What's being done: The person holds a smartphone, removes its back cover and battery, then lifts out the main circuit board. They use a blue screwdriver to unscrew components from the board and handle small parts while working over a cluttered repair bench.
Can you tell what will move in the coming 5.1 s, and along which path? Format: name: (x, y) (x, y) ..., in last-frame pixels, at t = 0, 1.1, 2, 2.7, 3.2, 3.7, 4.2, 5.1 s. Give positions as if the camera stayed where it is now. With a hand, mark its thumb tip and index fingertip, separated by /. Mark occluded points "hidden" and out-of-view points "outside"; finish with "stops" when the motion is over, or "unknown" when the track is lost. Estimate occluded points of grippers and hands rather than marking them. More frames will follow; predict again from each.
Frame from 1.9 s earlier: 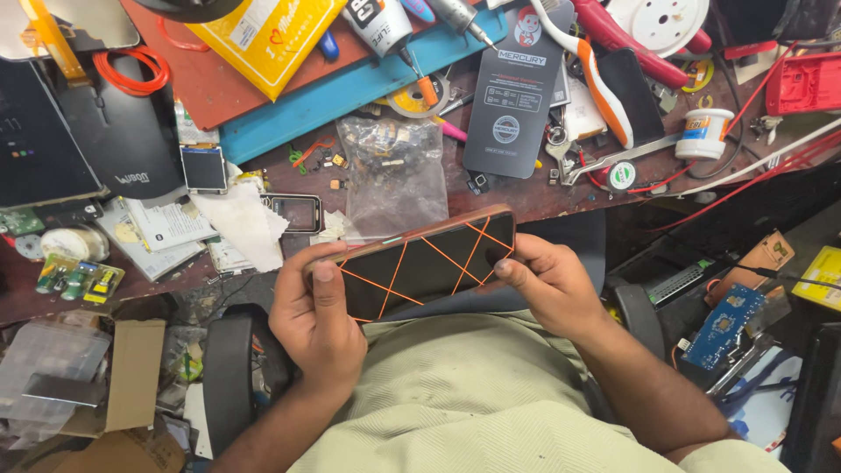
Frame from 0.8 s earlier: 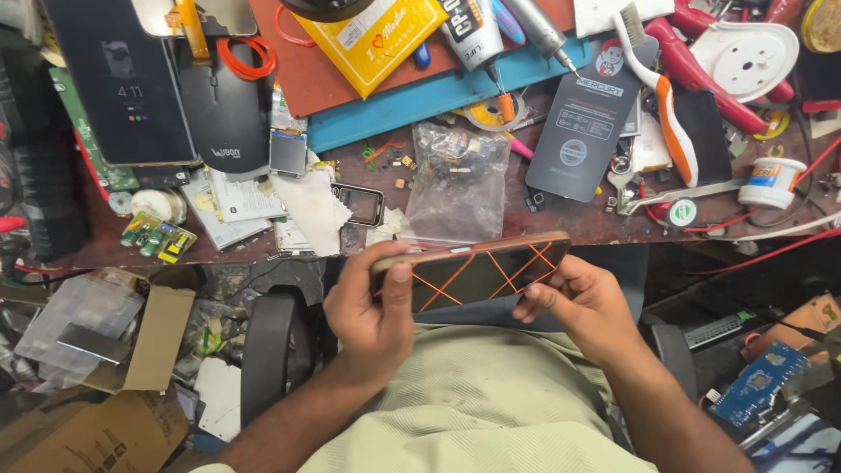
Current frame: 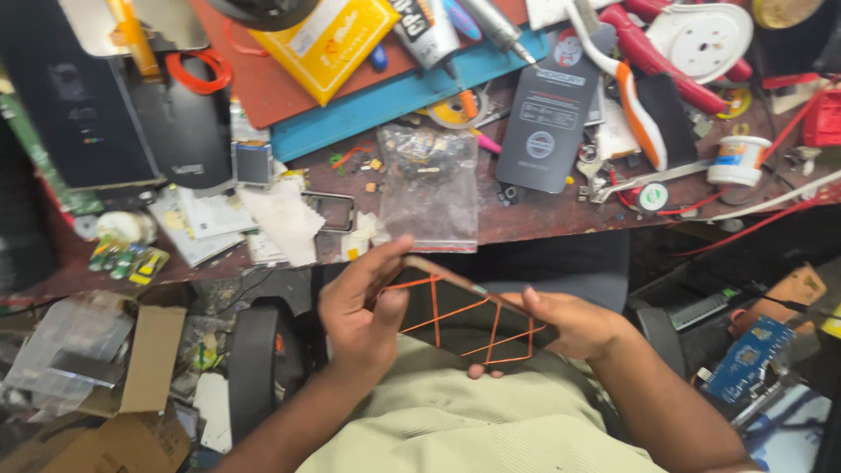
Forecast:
smartphone wrapped in orange rubber bands: (463, 315) (510, 262) (530, 262) (594, 205) (705, 113) outside hidden hidden
Mercury phone display panel: (552, 108) (552, 108) (552, 108) (552, 108) (552, 108) (552, 108) (552, 108) (519, 123)
left hand: (394, 303)/(400, 235) (495, 352)/(454, 225) (497, 359)/(474, 243) (476, 338)/(468, 247) (473, 326)/(479, 266) (459, 306)/(461, 276) (491, 174)/(478, 117) (500, 107)/(469, 59)
right hand: (533, 284)/(460, 305) (562, 257)/(477, 252) (582, 260)/(489, 242) (660, 203)/(643, 191) unknown

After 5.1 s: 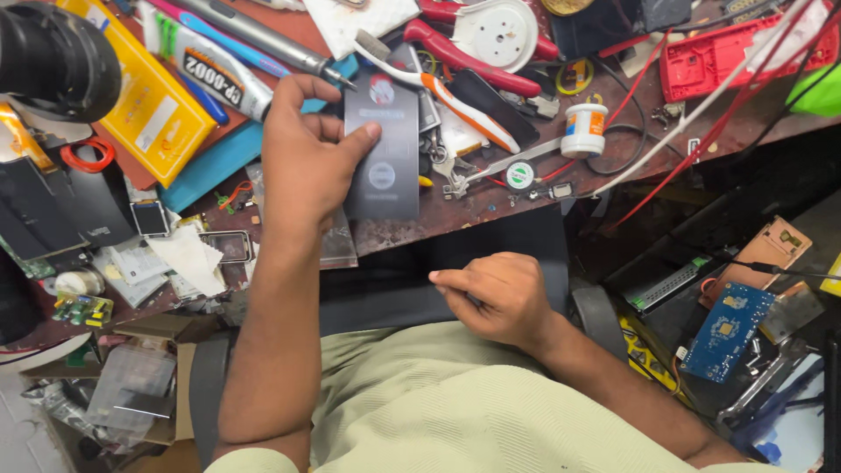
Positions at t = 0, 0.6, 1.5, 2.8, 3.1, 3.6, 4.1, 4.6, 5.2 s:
Mercury phone display panel: (381, 142) (274, 294) hidden hidden hidden (275, 269) (361, 298) (248, 327) (272, 363)
phone chassis with blue circuit board: hidden (293, 294) (319, 289) (297, 282) (294, 281) (326, 261) (406, 288) (362, 294) (382, 306)
left hand: (377, 129)/(335, 95) (261, 276)/(290, 213) (284, 304)/(363, 232) (265, 288)/(340, 225) (229, 276)/(338, 225) (280, 326)/(303, 231) (373, 368)/(321, 256) (307, 407)/(237, 271) (377, 391)/(256, 285)
right hand: (444, 283)/(438, 278) (441, 296)/(433, 287) (439, 292)/(432, 275) (427, 259)/(446, 228) (429, 287)/(433, 269) (360, 345)/(356, 251) (396, 348)/(393, 271) (372, 349)/(348, 289) (379, 357)/(373, 265)

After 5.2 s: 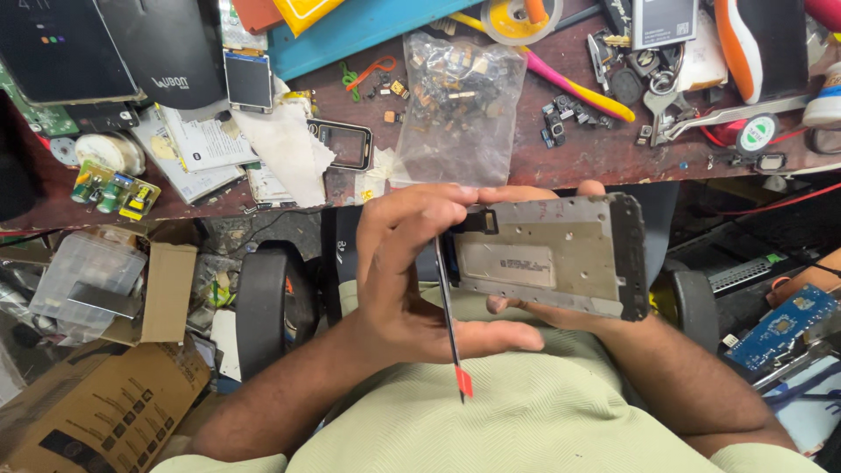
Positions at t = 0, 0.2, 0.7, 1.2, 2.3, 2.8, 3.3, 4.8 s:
Mercury phone display panel: (449, 313) (453, 319) (464, 333) (424, 327) (360, 250) (428, 263) (461, 280) (501, 303)
phone chassis with blue circuit board: (545, 256) (558, 262) (580, 272) (556, 272) (474, 165) (499, 138) (493, 137) (522, 162)
metal tweezers: (736, 114) (736, 114) (736, 114) (736, 114) (757, 71) (563, 358) (589, 243) (509, 241)
left hand: (534, 354)/(446, 207) (542, 334)/(452, 216) (506, 304)/(463, 230) (511, 302)/(444, 234) (467, 233)/(410, 139) (473, 202)/(370, 186) (462, 194)/(378, 201) (453, 206)/(454, 257)
right hand: (488, 307)/(507, 201) (501, 299)/(511, 194) (639, 196)/(530, 204) (545, 282)/(513, 207) (765, 83)/(784, 75) (590, 334)/(607, 301) (578, 274)/(574, 237) (513, 263)/(502, 226)

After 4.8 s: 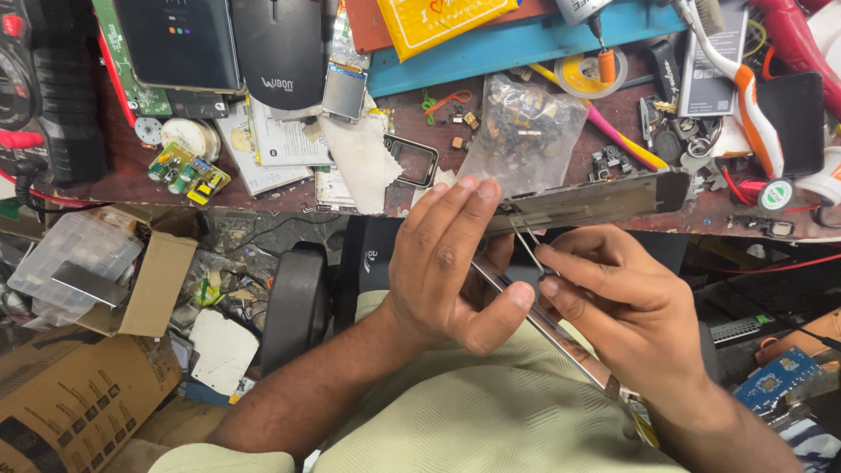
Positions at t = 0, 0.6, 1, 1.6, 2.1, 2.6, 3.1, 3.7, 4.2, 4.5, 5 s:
Mercury phone display panel: (552, 328) (553, 330) (553, 328) (551, 329) (548, 326) (535, 354) (434, 225) (466, 231) (462, 221) (459, 218) (510, 220)
phone chassis with blue circuit board: (585, 202) (585, 200) (585, 197) (591, 201) (584, 201) (609, 223) (739, 254) (738, 265) (729, 265) (721, 260) (647, 246)
metal tweezers: (545, 273) (546, 275) (547, 277) (553, 278) (565, 278) (613, 297) (722, 323) (728, 329) (721, 327) (697, 324) (770, 241)
left hand: (506, 234)/(518, 279) (505, 232)/(519, 277) (508, 232)/(519, 274) (529, 240)/(518, 277) (520, 232)/(511, 272) (560, 280)/(509, 246) (488, 318)/(494, 159) (499, 341)/(547, 190) (493, 303)/(523, 178) (499, 297)/(516, 177) (520, 262)/(542, 240)
right hand: (546, 295)/(540, 259) (546, 289)/(534, 257) (550, 281)/(533, 251) (561, 276)/(539, 248) (590, 295)/(574, 260) (633, 246)/(671, 208) outside/(808, 341) outside/(823, 348) (832, 274)/(809, 315) (802, 287)/(787, 295) (671, 261)/(702, 232)

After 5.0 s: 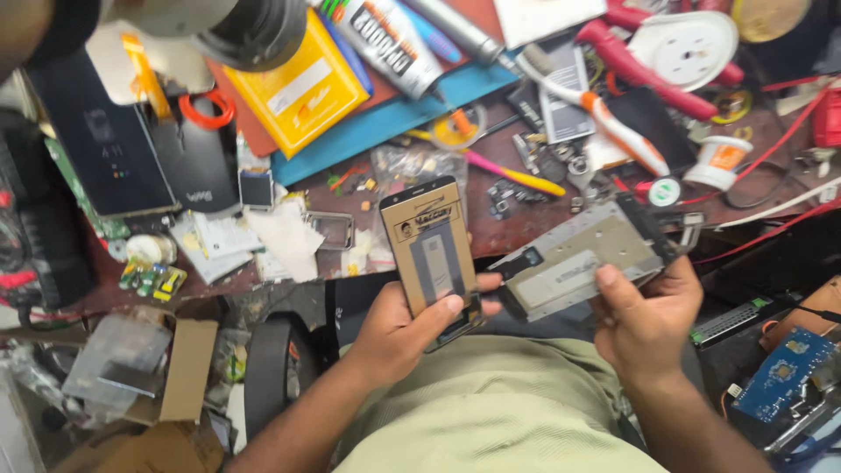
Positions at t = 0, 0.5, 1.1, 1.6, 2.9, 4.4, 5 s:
Mercury phone display panel: (434, 263) (447, 53) (275, 88) (280, 78) stops
phone chassis with blue circuit board: (582, 259) (547, 258) (544, 260) (550, 264) (448, 280) (406, 234) (401, 228)
metal tweezers: (689, 234) (662, 235) (634, 237) (647, 238) (617, 206) hidden hidden
left hand: (454, 298)/(479, 273) (458, 105)/(463, 73) (289, 104)/(286, 90) (323, 193)/(287, 153) (465, 286)/(460, 250) (413, 236)/(398, 196) (403, 228)/(349, 164)
right hand: (606, 270)/(629, 236) (574, 271)/(593, 252) (568, 272)/(586, 252) (576, 277)/(592, 254) (626, 245)/(658, 185) unknown

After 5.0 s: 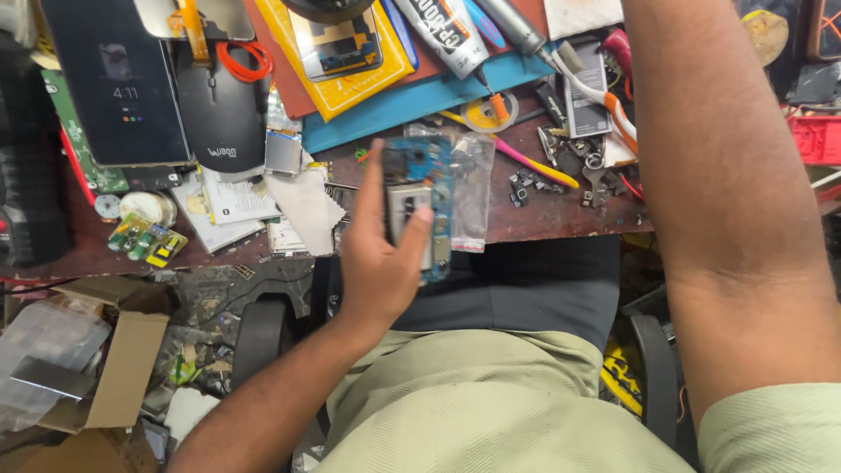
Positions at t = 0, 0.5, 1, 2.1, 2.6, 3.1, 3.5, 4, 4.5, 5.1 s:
phone chassis with blue circuit board: (418, 210) (458, 226) (451, 229) (454, 227) (453, 227) (447, 230) (441, 231) (444, 217) (443, 225) (449, 218)
blue screwdriver: hidden (675, 134) (558, 209) (551, 195) (538, 204) (525, 194) (516, 205) (514, 211) (508, 193) (527, 185)
left hand: (420, 210)/(372, 142) (451, 240)/(428, 153) (450, 241)/(429, 156) (454, 240)/(428, 164) (450, 241)/(429, 157) (447, 238)/(422, 157) (441, 239)/(416, 160) (443, 224)/(415, 144) (445, 228)/(433, 174) (450, 229)/(421, 145)

